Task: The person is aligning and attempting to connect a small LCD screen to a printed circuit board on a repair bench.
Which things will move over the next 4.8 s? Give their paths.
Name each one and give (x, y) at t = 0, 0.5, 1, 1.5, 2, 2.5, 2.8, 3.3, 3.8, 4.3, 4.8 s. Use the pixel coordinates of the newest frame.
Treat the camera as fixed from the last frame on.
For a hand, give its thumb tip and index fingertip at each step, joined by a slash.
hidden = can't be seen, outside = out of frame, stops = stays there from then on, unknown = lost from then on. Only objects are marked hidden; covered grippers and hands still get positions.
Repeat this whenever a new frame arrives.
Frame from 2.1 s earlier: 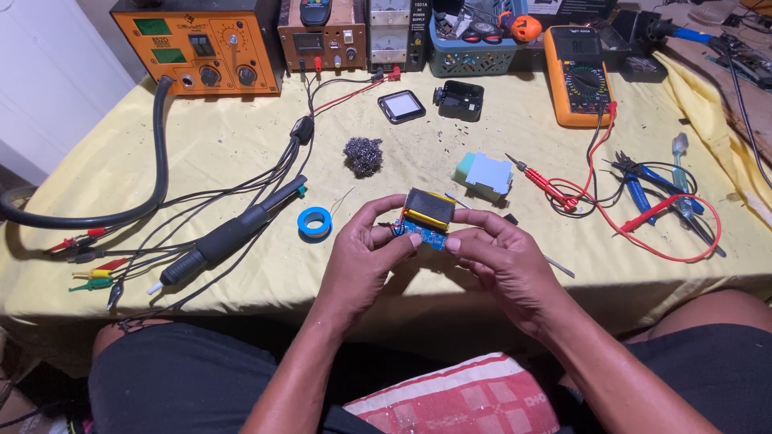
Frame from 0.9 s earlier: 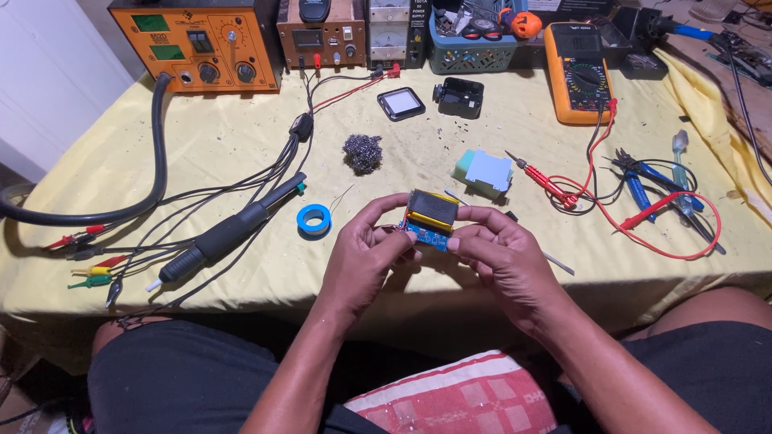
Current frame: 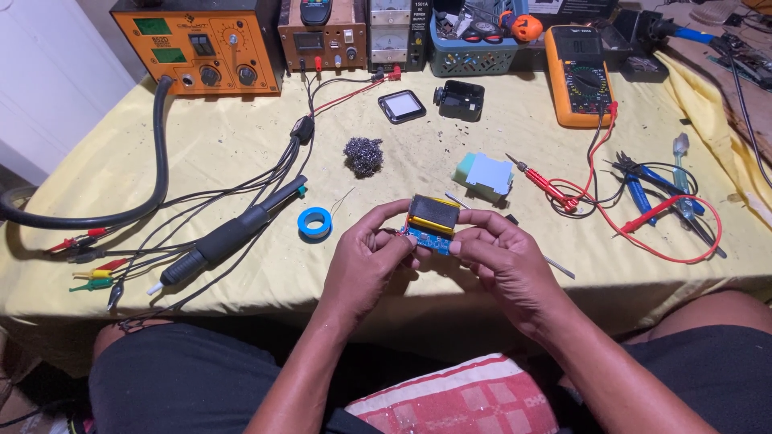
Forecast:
left hand: (412, 241)/(414, 205) (411, 241)/(412, 203) (411, 246)/(414, 211) (412, 243)/(414, 210) (412, 244)/(412, 209) (412, 242)/(413, 207) (411, 241)/(412, 207) (410, 243)/(411, 207) (405, 247)/(411, 209) (408, 245)/(413, 209) (404, 244)/(405, 218)

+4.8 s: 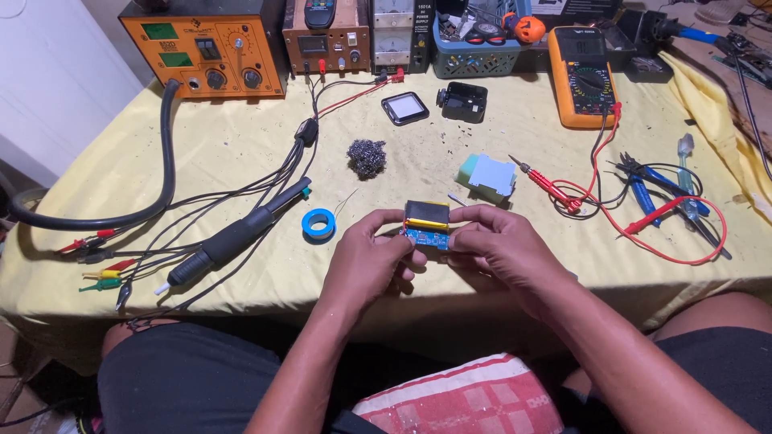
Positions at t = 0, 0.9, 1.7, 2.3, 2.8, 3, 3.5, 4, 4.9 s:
blue circuit board with attached battery and small LCD: (426, 225) (427, 240) stops
left hand: (408, 245)/(408, 220) (406, 261)/(404, 241) stops
right hand: (446, 247)/(445, 222) (459, 259)/(444, 239) (457, 266)/(455, 242) stops

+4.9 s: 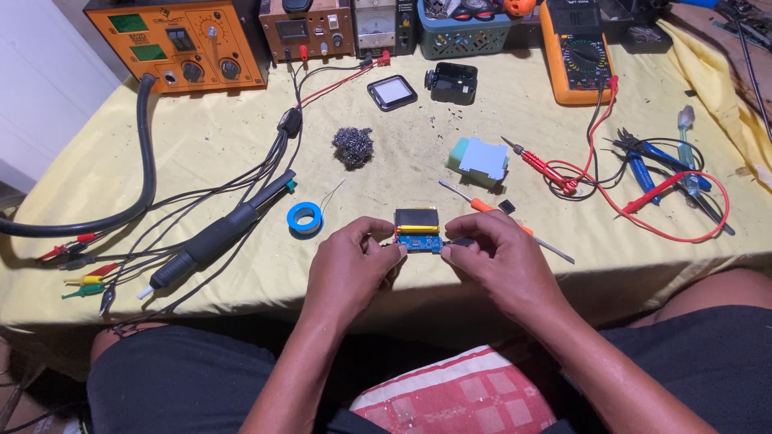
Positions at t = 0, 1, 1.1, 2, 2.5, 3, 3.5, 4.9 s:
left hand: (392, 253)/(389, 230) (394, 260)/(393, 235) (396, 260)/(394, 235) (389, 246)/(394, 240) (384, 242)/(392, 240) (384, 240)/(392, 240) (385, 238)/(393, 238) (414, 254)/(407, 199)

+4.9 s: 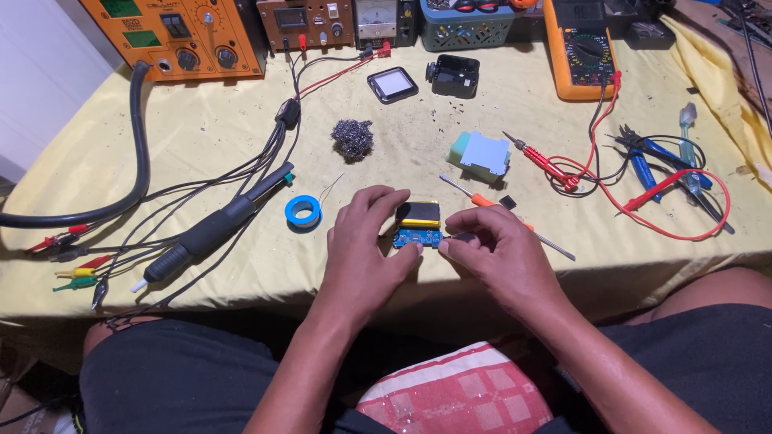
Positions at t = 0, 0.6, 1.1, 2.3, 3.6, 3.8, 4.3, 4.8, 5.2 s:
right hand: (446, 248)/(447, 227) (449, 246)/(448, 225) (447, 241)/(447, 227) (442, 248)/(446, 224) (452, 250)/(447, 228) (451, 252)/(446, 229) (451, 252)/(444, 230) (453, 253)/(443, 233) (465, 252)/(451, 246)

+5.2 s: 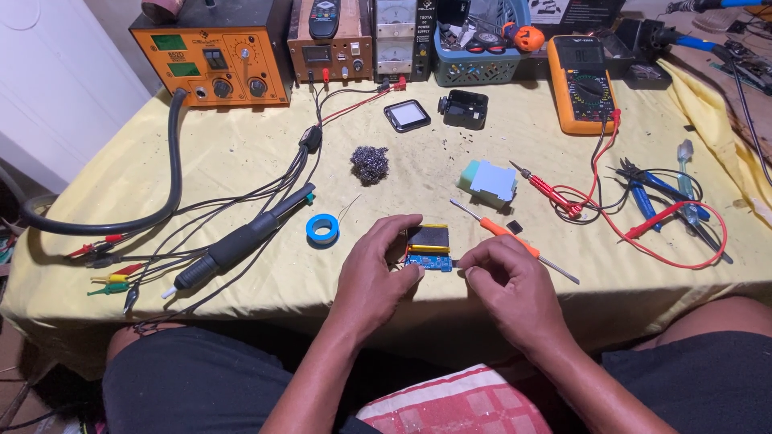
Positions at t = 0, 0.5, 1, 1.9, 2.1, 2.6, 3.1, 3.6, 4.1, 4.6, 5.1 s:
right hand: (473, 272)/(459, 266) (474, 277)/(451, 281) (470, 289)/(451, 282) (469, 285)/(450, 278) stops

